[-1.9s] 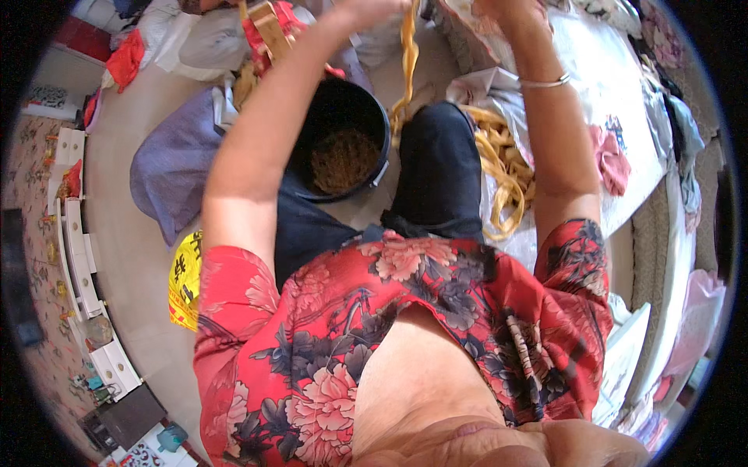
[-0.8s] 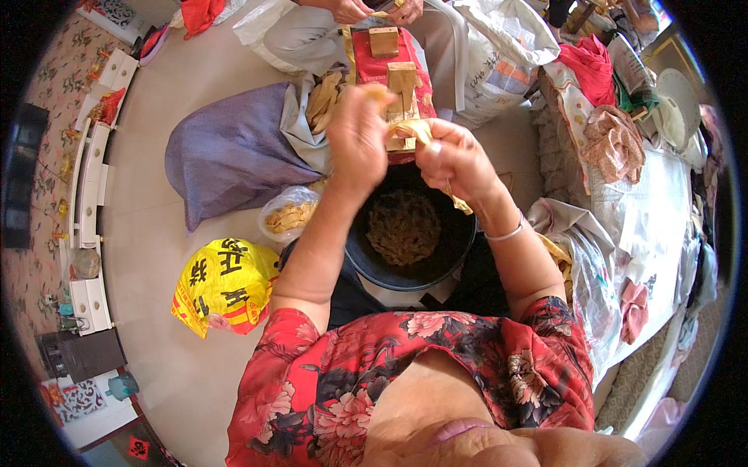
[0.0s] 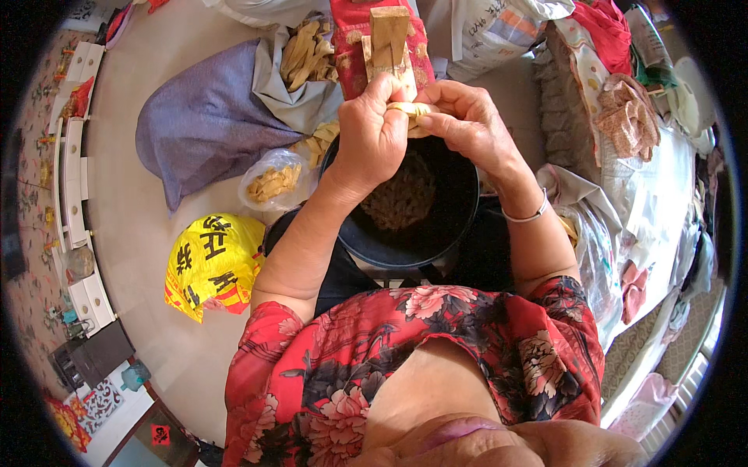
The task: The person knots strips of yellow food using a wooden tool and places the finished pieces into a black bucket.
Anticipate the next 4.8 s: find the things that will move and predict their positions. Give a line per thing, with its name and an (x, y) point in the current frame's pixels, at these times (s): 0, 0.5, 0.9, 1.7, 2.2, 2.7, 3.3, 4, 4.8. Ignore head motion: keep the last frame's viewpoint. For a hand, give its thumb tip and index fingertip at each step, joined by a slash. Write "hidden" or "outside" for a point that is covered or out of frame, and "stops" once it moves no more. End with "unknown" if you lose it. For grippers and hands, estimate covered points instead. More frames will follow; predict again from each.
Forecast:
long yellow food strip: (411, 111) (414, 103) (416, 115) (415, 112) (416, 73) (365, 114) (413, 111) (402, 115) (409, 115)
left hand: (394, 106)/(398, 103) (420, 116)/(403, 121) (381, 115)/(361, 145) (399, 123)/(387, 118) (380, 84)/(368, 81) (273, 59)/(309, 68) (384, 109)/(392, 99) (387, 107)/(389, 111) (380, 110)/(363, 137)
right hand: (420, 115)/(415, 113) (425, 107)/(412, 112) (448, 113)/(442, 117) (432, 106)/(433, 103) (418, 63)/(427, 65) (389, 111)/(387, 134) (416, 100)/(413, 117) (408, 123)/(408, 121) (430, 101)/(421, 109)

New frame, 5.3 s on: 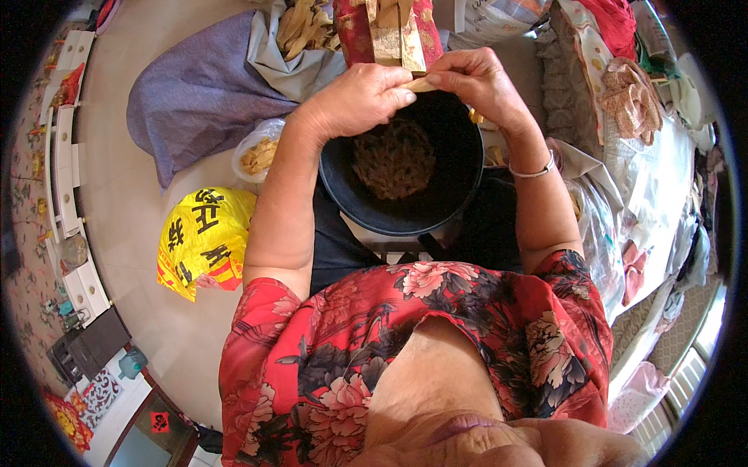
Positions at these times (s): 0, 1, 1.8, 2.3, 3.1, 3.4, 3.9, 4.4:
long yellow food strip: (418, 84) (373, 60) (411, 71) (412, 68) (416, 75) (409, 53) (398, 49) (363, 65)
left hand: (413, 95)/(401, 95) (299, 11)/(338, 23) (391, 65)/(398, 55) (394, 60)/(383, 62) (396, 81)/(384, 75) (394, 64)/(387, 65) (411, 49)/(400, 60) (269, 12)/(305, 2)
right hand: (429, 76)/(428, 79) (391, 71)/(389, 75) (421, 56)/(424, 72) (434, 68)/(419, 64) (430, 71)/(428, 78) (428, 43)/(428, 51) (408, 35)/(406, 56) (402, 74)/(392, 82)

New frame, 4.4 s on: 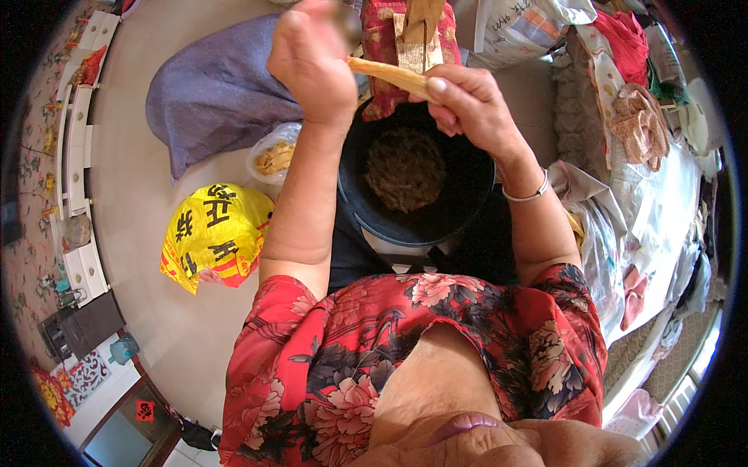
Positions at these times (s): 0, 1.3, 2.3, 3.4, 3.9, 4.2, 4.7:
long yellow food strip: (392, 75) (445, 84) (435, 103) (383, 81) (444, 58) (434, 98) (436, 88)
left hand: (309, 15)/(342, 10) (429, 79)/(423, 75) (430, 109)/(413, 116) (278, 18)/(317, 32) (427, 80)/(433, 65) (414, 76)/(419, 76) (410, 75)/(405, 71)
right hand: (427, 86)/(417, 94) (464, 84)/(457, 78) (447, 96)/(451, 102) (411, 90)/(402, 106) (432, 72)/(423, 76) (437, 79)/(450, 100) (457, 88)/(443, 90)

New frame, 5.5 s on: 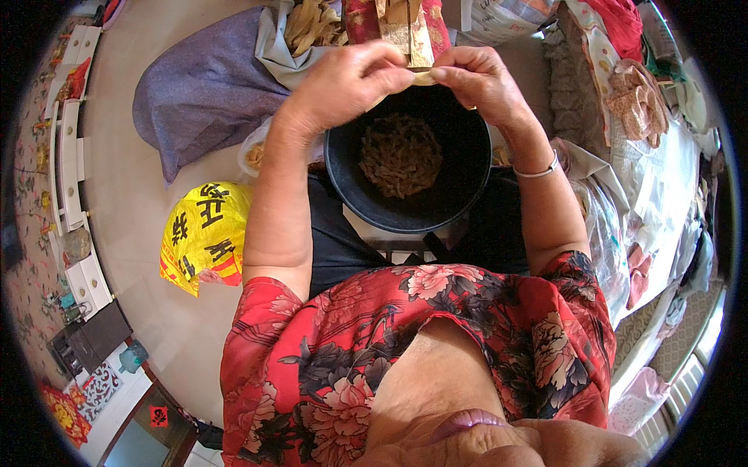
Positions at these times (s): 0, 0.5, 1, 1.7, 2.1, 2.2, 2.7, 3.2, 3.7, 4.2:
long yellow food strip: (423, 78) (403, 19) (386, 41) (423, 59) (428, 82) (424, 81) (432, 71) (426, 69) (427, 89) (433, 75)
left hand: (408, 75)/(397, 80) (396, 25)/(385, 25) (342, 10)/(388, 24) (422, 42)/(440, 36) (410, 65)/(412, 61) (408, 68)/(411, 67) (399, 62)/(398, 61) (393, 65)/(370, 93) (397, 99)/(378, 117) (414, 82)/(397, 86)
right hand: (434, 71)/(433, 80) (421, 18)/(429, 19) (405, 52)/(403, 77) (413, 71)/(425, 66) (434, 67)/(435, 79) (429, 79)/(430, 84) (449, 74)/(435, 69) (466, 68)/(451, 69) (472, 82)/(470, 81) (453, 69)/(455, 68)

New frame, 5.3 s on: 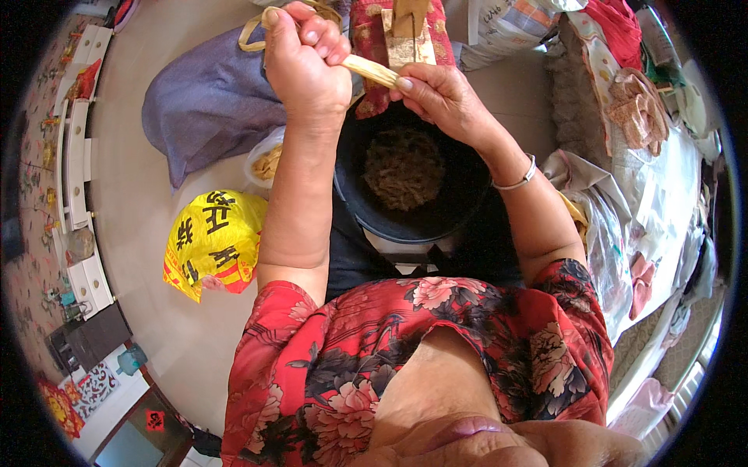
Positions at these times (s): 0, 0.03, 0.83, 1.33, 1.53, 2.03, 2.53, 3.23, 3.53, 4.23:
long yellow food strip: (372, 70) (368, 70) (425, 82) (422, 74) (419, 69) (418, 83) (415, 35) (389, 63) (414, 51) (422, 77)
left hand: (270, 10)/(304, 13) (276, 9)/(310, 10) (406, 71)/(414, 67) (409, 67)/(398, 69) (417, 86)/(414, 83) (391, 76)/(387, 88) (405, 44)/(395, 42) (329, 13)/(365, 23) (386, 30)/(396, 27) (404, 65)/(412, 67)
right hand: (398, 78)/(396, 98) (403, 78)/(398, 97) (430, 69)/(432, 82) (441, 73)/(431, 72) (434, 69)/(425, 69) (453, 75)/(450, 79) (434, 36)/(441, 37) (406, 63)/(399, 83) (426, 65)/(407, 63) (428, 72)/(432, 80)

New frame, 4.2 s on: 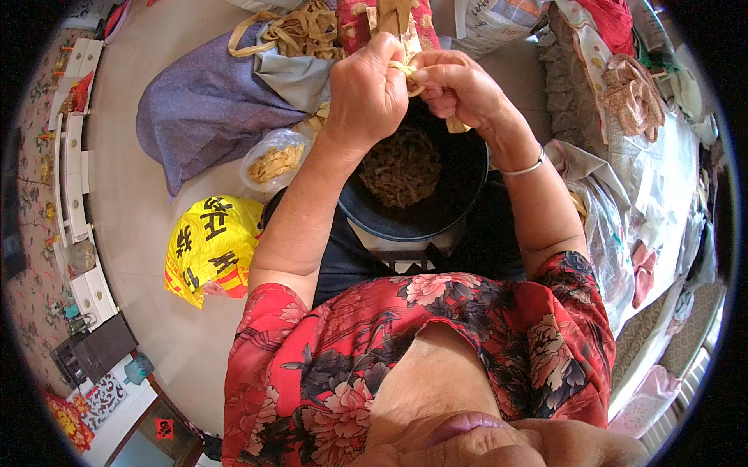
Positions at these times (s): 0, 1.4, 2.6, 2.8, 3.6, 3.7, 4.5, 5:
long yellow food strip: (408, 74) (413, 85) (364, 66) (385, 50) (412, 82) (410, 81) (415, 70) (413, 84)
left hand: (389, 63)/(397, 64) (408, 97)/(397, 94) (264, 17)/(303, 17) (382, 35)/(393, 16) (389, 67)/(394, 73) (388, 69)/(393, 76) (383, 66)/(362, 96) (404, 94)/(393, 102)
right hand: (414, 68)/(419, 76) (420, 80)/(423, 82) (394, 68)/(388, 87) (401, 70)/(384, 57) (416, 63)/(418, 75) (420, 67)/(416, 75) (454, 64)/(452, 70) (426, 77)/(427, 80)

